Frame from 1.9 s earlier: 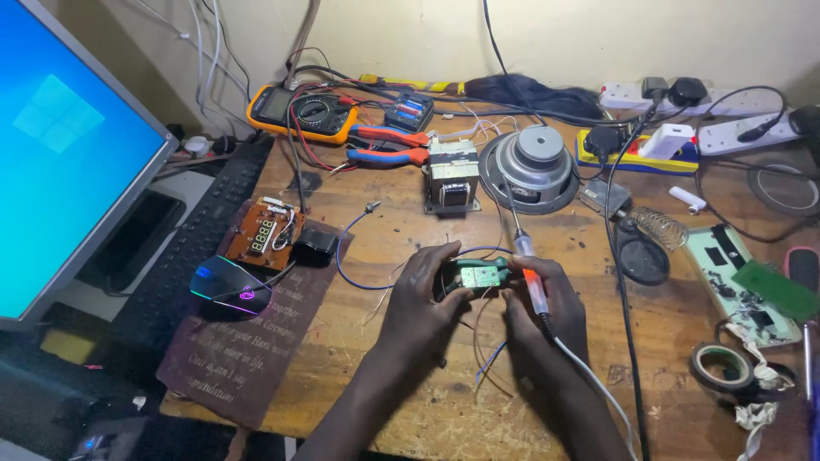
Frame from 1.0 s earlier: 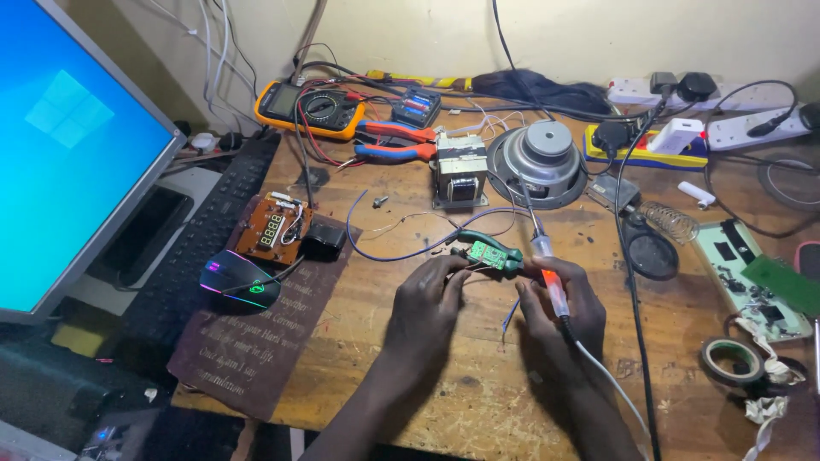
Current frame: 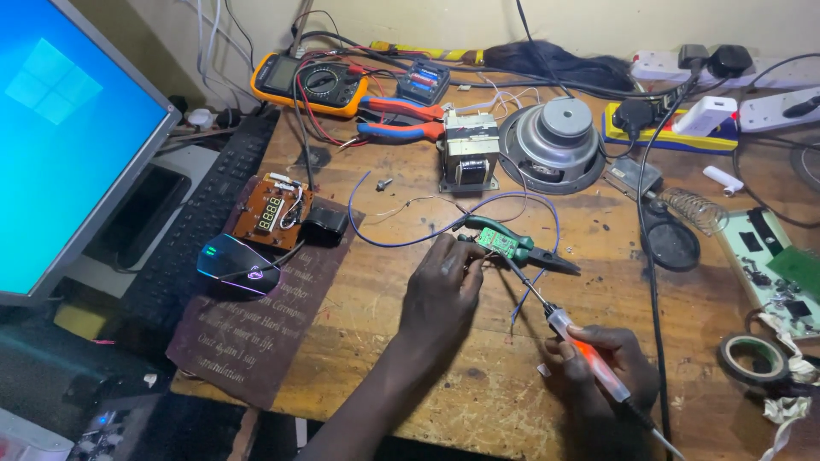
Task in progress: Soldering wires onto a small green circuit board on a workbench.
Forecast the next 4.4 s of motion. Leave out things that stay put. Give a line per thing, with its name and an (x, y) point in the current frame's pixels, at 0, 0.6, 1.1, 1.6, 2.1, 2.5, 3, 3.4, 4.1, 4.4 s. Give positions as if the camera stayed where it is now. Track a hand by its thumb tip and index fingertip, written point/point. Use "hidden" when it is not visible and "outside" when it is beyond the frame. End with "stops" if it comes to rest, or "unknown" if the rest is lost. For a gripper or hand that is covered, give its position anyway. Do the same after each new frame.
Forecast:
right hand: (560, 346)/(573, 334) (547, 341)/(555, 345) (553, 337)/(565, 337) (553, 341)/(562, 335) (552, 343)/(557, 338) (549, 342)/(557, 338) (546, 337)/(548, 346) (541, 342)/(544, 347) (540, 365)/(543, 356) (550, 358)/(543, 355)

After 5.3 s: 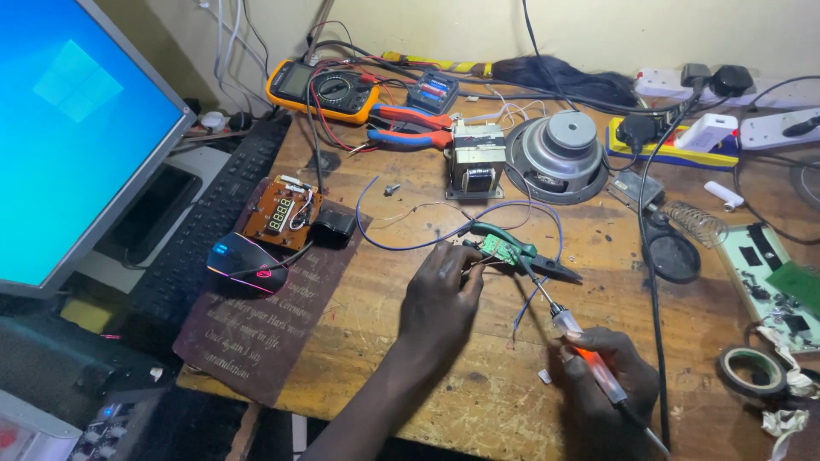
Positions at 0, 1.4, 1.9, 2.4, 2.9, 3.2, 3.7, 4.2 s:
soldering iron with clear handle: (577, 338) (558, 260) (571, 265) (546, 244) (559, 247) (586, 248) (583, 248) (601, 251)
thin silver solder wire: (414, 209) (414, 209) (414, 209) (414, 209) (394, 187) (393, 178) (509, 273) (506, 272)
thin reddish wire: (483, 264) hidden hidden (451, 293) (451, 293) (451, 293) hidden hidden
left hand: (479, 269)/(481, 263) (474, 285)/(487, 286) (499, 307)/(499, 273) (380, 248)/(390, 236) (400, 217)/(394, 218) (386, 192)/(387, 200) (513, 300)/(516, 305) (498, 274)/(510, 272)
right hand: (557, 352)/(565, 351) (508, 292)/(554, 258) (514, 290)/(569, 267) (494, 269)/(542, 243) (517, 266)/(554, 244) (539, 268)/(580, 244) (528, 267)/(581, 249) (553, 281)/(602, 256)

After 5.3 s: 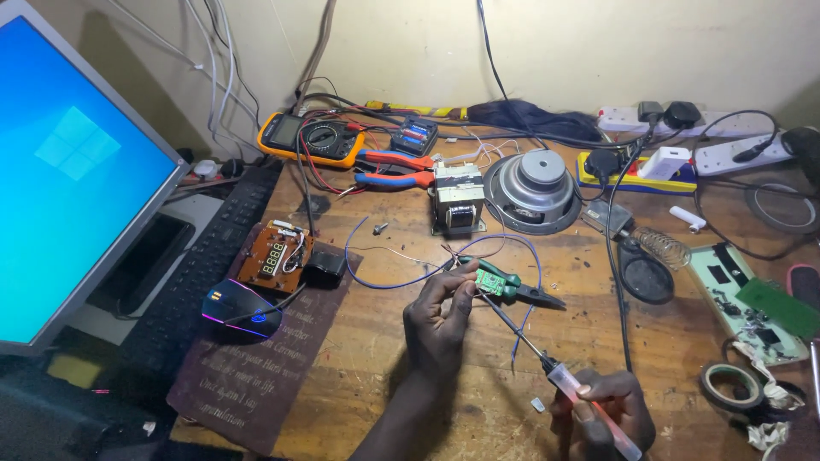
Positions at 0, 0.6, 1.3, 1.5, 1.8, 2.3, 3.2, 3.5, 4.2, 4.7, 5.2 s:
soldering iron with clear handle: (569, 385) (567, 386) (578, 372) (571, 319) (542, 303) (537, 300) (566, 317) (545, 303) (563, 300) (558, 356) (549, 379)
thin silver solder wire: (448, 269) (447, 271) (455, 268) (453, 279) (458, 286) (458, 289) (466, 294) (464, 297) (450, 292) (431, 291) (418, 283)
left hand: (470, 285)/(478, 282) (474, 290)/(482, 282) (478, 294)/(484, 281) (486, 303)/(495, 293) (491, 310)/(499, 300) (495, 316)/(505, 309) (494, 309)/(500, 300) (498, 313)/(501, 299) (476, 303)/(483, 299) (447, 295)/(453, 283) (440, 286)/(440, 278)
right hand: (578, 401)/(583, 396) (572, 401)/(576, 394) (580, 378)/(593, 379) (525, 343)/(571, 321) (485, 325)/(538, 303) (494, 322)/(535, 301) (511, 335)/(559, 320) (499, 317)/(541, 307) (521, 327)/(558, 301) (547, 370)/(562, 362) (549, 391)/(557, 390)

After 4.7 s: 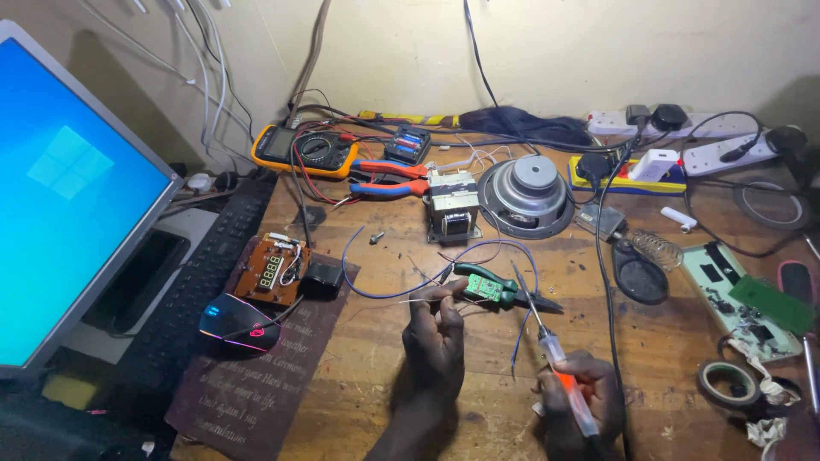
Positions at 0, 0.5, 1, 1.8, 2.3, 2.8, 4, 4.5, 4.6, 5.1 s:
soldering iron with clear handle: (557, 361) (550, 385) stops
thin silver solder wire: (429, 301) (417, 293) (417, 292) (417, 291) (414, 293) stops
right hand: (547, 376)/(562, 367) (550, 397)/(558, 395) (548, 393)/(554, 394) (544, 397)/(552, 395) (558, 416)/(553, 388) (544, 424)/(551, 390) (550, 419)/(548, 392) (567, 413)/(551, 391) stops

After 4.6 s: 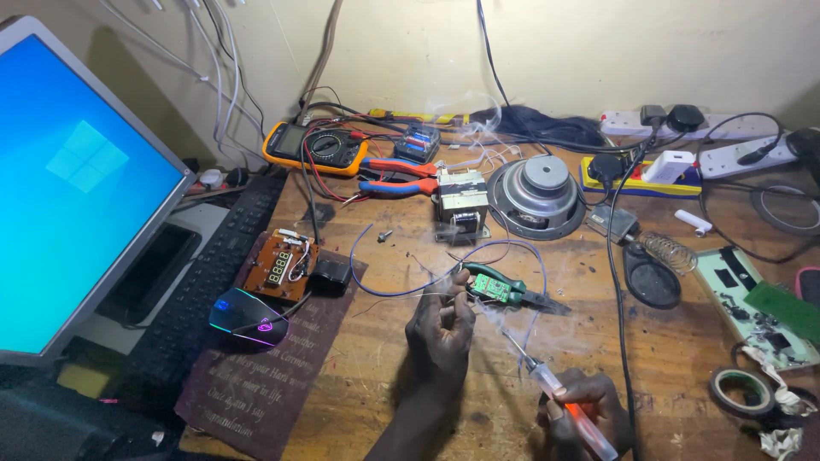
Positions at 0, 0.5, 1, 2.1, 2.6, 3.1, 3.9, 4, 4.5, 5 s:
soldering iron with clear handle: (553, 387) (554, 385) (555, 387) (564, 382) (568, 379) (570, 378) (579, 371) (581, 373) (578, 343) (554, 331)
thin silver solder wire: (419, 295) (420, 292) (420, 292) (422, 299) (401, 310) (415, 295) (392, 266) (409, 267) (437, 310) (437, 315)
left hand: (455, 293)/(464, 290) (463, 295)/(467, 291) (464, 298)/(468, 290) (452, 322)/(457, 308) (437, 334)/(443, 311) (446, 323)/(450, 324) (419, 265)/(422, 259) (423, 265)/(423, 258) (451, 292)/(446, 296) (458, 316)/(455, 305)
right hand: (567, 419)/(558, 391) (573, 419)/(561, 394) (545, 419)/(564, 392) (560, 427)/(571, 391) (568, 422)/(577, 389) (574, 402)/(579, 389) (577, 381)/(589, 383) (581, 386)/(588, 380) (546, 361)/(575, 349) (515, 341)/(549, 328)

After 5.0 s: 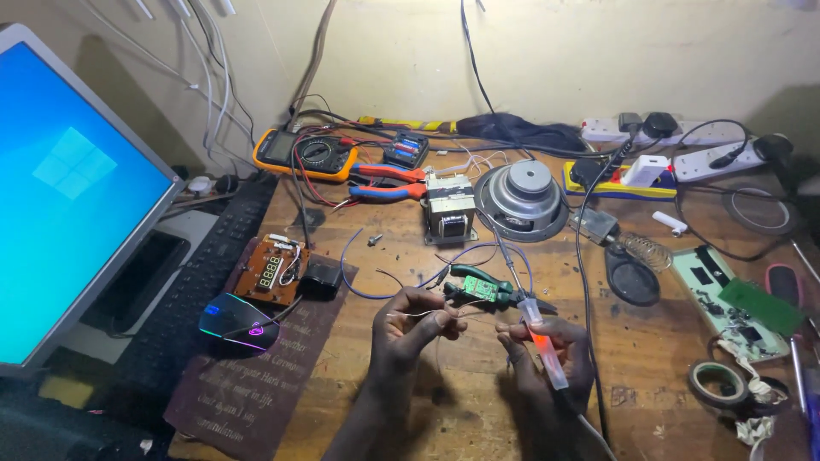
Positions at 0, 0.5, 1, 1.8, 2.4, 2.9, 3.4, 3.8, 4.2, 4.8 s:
soldering iron with clear handle: (538, 328) (540, 325) (545, 368) (539, 369) (538, 377) (534, 376) (532, 376) stops
left hand: (446, 315)/(443, 305) (466, 308)/(467, 307) (456, 288)/(454, 287) (459, 289)/(460, 285) (456, 287)/(459, 281) (458, 285)/(460, 285) stops
right hand: (501, 339)/(533, 325) (510, 340)/(536, 323) (540, 371)/(552, 370) (532, 372)/(544, 375) (538, 398)/(541, 376) (524, 381)/(533, 378) (523, 382)/(532, 378) (527, 374)/(550, 406) (528, 365)/(555, 428) (533, 367)/(546, 422)

